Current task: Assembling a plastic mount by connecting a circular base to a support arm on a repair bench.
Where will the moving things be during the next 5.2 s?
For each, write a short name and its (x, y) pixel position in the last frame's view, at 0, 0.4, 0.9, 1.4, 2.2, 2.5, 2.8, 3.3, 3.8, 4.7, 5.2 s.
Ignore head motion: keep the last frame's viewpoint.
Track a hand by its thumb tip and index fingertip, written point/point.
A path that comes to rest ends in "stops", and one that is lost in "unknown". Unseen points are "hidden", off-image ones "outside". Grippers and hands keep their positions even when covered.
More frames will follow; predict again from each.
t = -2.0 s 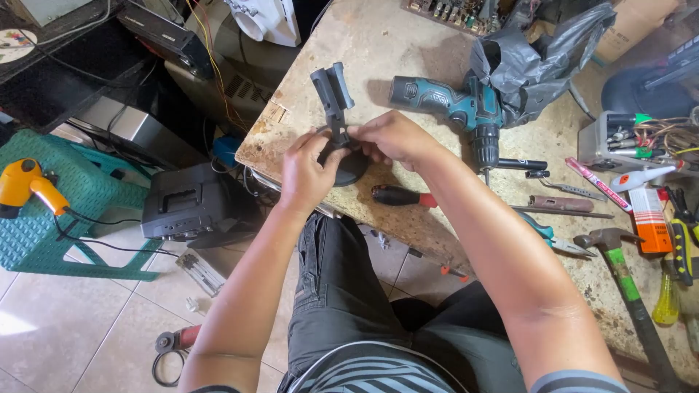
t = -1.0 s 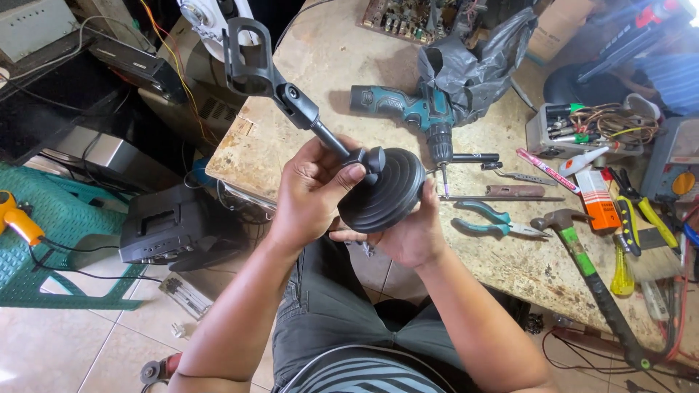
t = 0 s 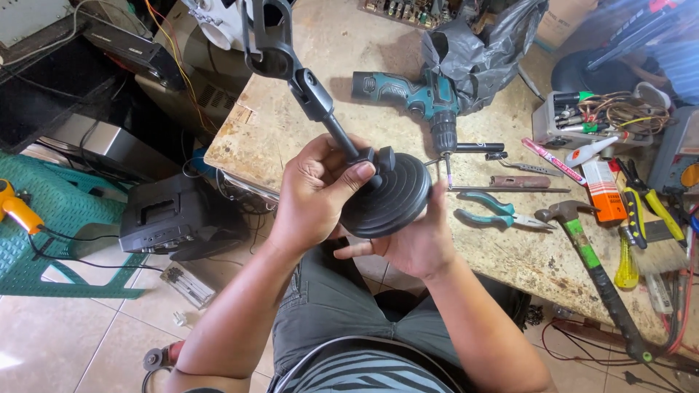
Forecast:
round black base: (386, 195) (391, 201) (422, 224) (427, 224) (427, 228) (440, 254) (443, 260) (433, 261) (428, 263) (423, 256) (431, 255)
black support arm with clip: (317, 102) (333, 106) (440, 214) (449, 214) (529, 206) (544, 224) (542, 239) (557, 256) (553, 258) (548, 256) (535, 260)
left hand: (368, 166)/(363, 145) (379, 169)/(375, 149) (437, 232)/(441, 214) (440, 235)/(448, 213) (450, 278)/(409, 182) (471, 294)/(446, 209) (469, 297)/(466, 237) (454, 297)/(444, 219) (445, 297)/(436, 222) (442, 270)/(431, 210) (453, 282)/(428, 211)
right hand: (449, 178)/(354, 178) (452, 180)/(370, 183) (445, 237)/(452, 220) (452, 238)/(453, 226) (458, 229)/(456, 212) (469, 245)/(464, 240) (476, 252)/(468, 248) (474, 268)/(474, 252) (475, 273)/(471, 254) (475, 260)/(468, 246) (465, 260)/(453, 261)

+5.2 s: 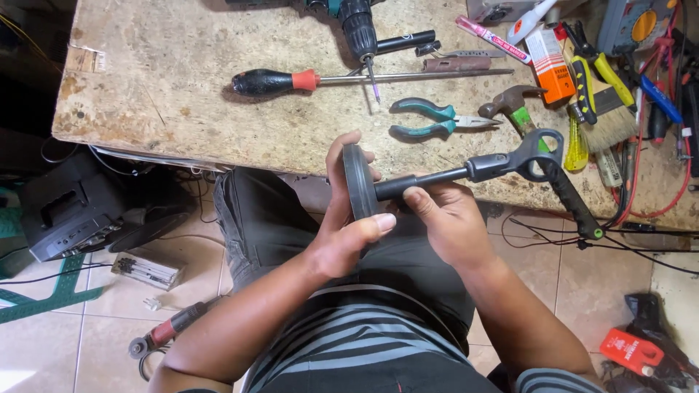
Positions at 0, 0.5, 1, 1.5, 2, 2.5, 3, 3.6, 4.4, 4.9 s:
round black base: (360, 190) (357, 196) (358, 204) (348, 201) (390, 256) (312, 224) (356, 219) (367, 224) (365, 223) (363, 219)
black support arm with clip: (472, 169) (461, 160) (452, 139) (448, 151) (468, 263) (502, 254) (450, 253) (439, 261) (431, 247) (432, 236)
left hand: (384, 218)/(347, 138) (374, 206)/(348, 147) (344, 178)/(367, 166) (349, 188)/(360, 172) (417, 291)/(395, 201) (328, 237)/(309, 163) (353, 211)/(369, 162) (370, 228)/(381, 167) (342, 198)/(398, 171) (343, 197)/(392, 165)
right hand: (399, 187)/(387, 191) (391, 181)/(382, 196) (407, 168)/(394, 201) (427, 199)/(441, 212) (414, 285)/(432, 277) (459, 272)/(459, 237) (454, 263)/(434, 248) (441, 272)/(421, 261) (437, 261)/(420, 240) (438, 251)/(421, 233)

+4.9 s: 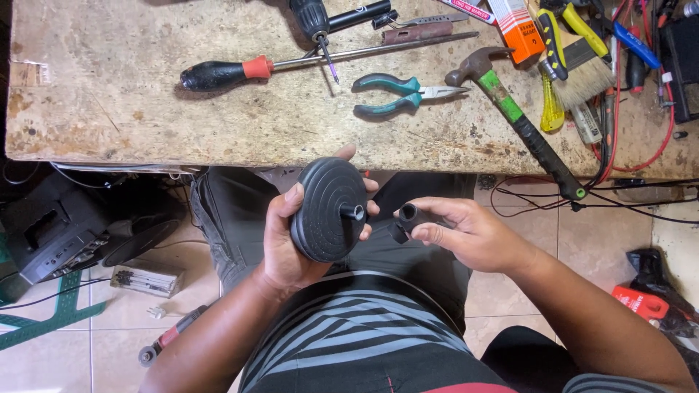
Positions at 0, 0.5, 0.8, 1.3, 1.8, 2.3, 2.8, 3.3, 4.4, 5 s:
round black base: (330, 210) (312, 158) (296, 133) (296, 123) stops
black support arm with clip: (408, 218) (473, 47) (385, 22) (437, 29) (431, 159) (482, 196) (480, 233) (491, 231) (451, 258) (459, 269)
short black tube with white logo: (358, 15) (358, 15) (333, 21) outside (387, 155) (393, 196) (404, 234) (383, 250) (375, 236) (376, 249)
left hand: (300, 189)/(355, 151) (269, 140)/(279, 133) (262, 121)/(256, 101) (280, 112)/(271, 87) (401, 166)/(402, 138) (392, 210)/(381, 190) (402, 241)/(388, 230) (402, 259)/(386, 257) (387, 222)/(376, 211) (391, 203)/(373, 221)
right hand: (415, 233)/(398, 216) (454, 56)/(445, 38) (381, 23)/(371, 24) (402, 61)/(392, 33) (384, 170)/(391, 146) (448, 193)/(435, 184) (436, 248)/(431, 239) (431, 239)/(436, 234) (376, 246)/(403, 256) (384, 257)/(401, 268)

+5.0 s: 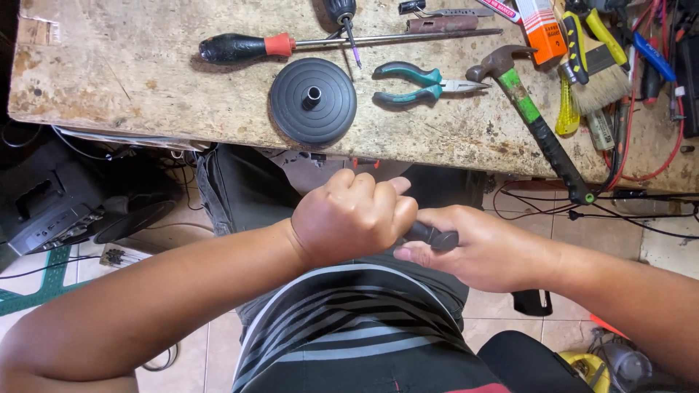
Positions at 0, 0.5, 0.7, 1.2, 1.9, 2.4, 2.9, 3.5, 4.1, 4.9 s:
black support arm with clip: (472, 260) (462, 266) (472, 276) (498, 217) (438, 237) (436, 247) (434, 247) (437, 248) (445, 239) outside
short black tube with white logo: (404, 227) (352, 198) (334, 189) (298, 169) (381, 213) (388, 226) (385, 227) (382, 223) (364, 178) (509, 107)
left hand: (408, 188)/(387, 207) (394, 195)/(378, 237) (398, 199)/(377, 235) (283, 180)/(279, 175) (368, 214)/(374, 218) (379, 224)/(391, 219) (378, 226)/(390, 222) (371, 226)/(384, 219) (386, 201)/(364, 173) (474, 102)/(480, 108)
right hand: (396, 244)/(412, 255) (408, 270)/(422, 262) (403, 281)/(411, 276) (462, 221)/(476, 217) (404, 251)/(405, 243) (407, 279)/(410, 277) (405, 278)/(412, 273) (406, 286)/(415, 274) (417, 263)/(422, 261) (622, 247)/(664, 265)

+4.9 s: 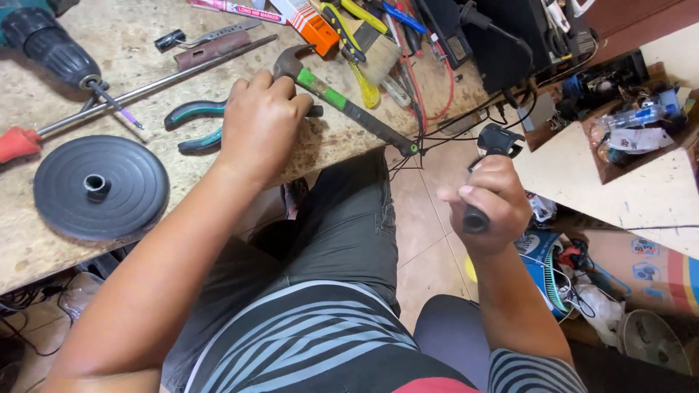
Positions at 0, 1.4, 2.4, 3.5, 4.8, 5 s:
black support arm with clip: (486, 186) (455, 147) (443, 149) (397, 88) (379, 90) (380, 91)
short black tube with white logo: (308, 110) (325, 98) (262, 74) (224, 66) stops
left hand: (284, 111)/(291, 114) (307, 99)/(312, 101) (270, 64)/(268, 35) (398, 86)/(419, 69) (368, 81)/(385, 67) (369, 82)/(388, 69)
right hand: (438, 189)/(464, 191) (418, 159)/(442, 144) (405, 169)/(432, 148) (424, 117)/(413, 119) (408, 104)/(406, 114) (411, 109)/(403, 98)

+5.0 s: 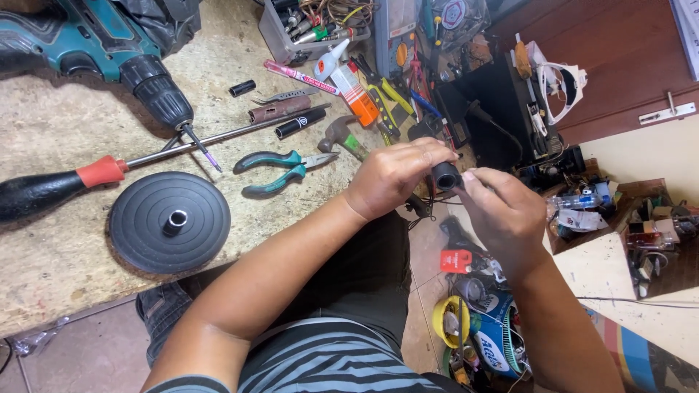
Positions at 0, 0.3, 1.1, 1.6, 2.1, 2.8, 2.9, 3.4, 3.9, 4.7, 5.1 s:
left hand: (437, 161)/(455, 154) (437, 162)/(458, 153) (435, 158)/(453, 148) (442, 169)/(459, 158) (440, 166)/(454, 153) (449, 175)/(456, 161) (449, 174)/(456, 160) (445, 166)/(456, 156) (444, 164)/(457, 154) (445, 166)/(462, 141) (435, 160)/(455, 151)
right hand: (461, 185)/(460, 177) (460, 178)/(449, 184) (451, 183)/(468, 170) (450, 188)/(454, 170) (446, 189)/(463, 157) (443, 179)/(462, 156) (444, 176)/(460, 159) (439, 176)/(452, 164) (446, 189)/(472, 158) (464, 179)/(466, 167) (449, 179)/(454, 166)

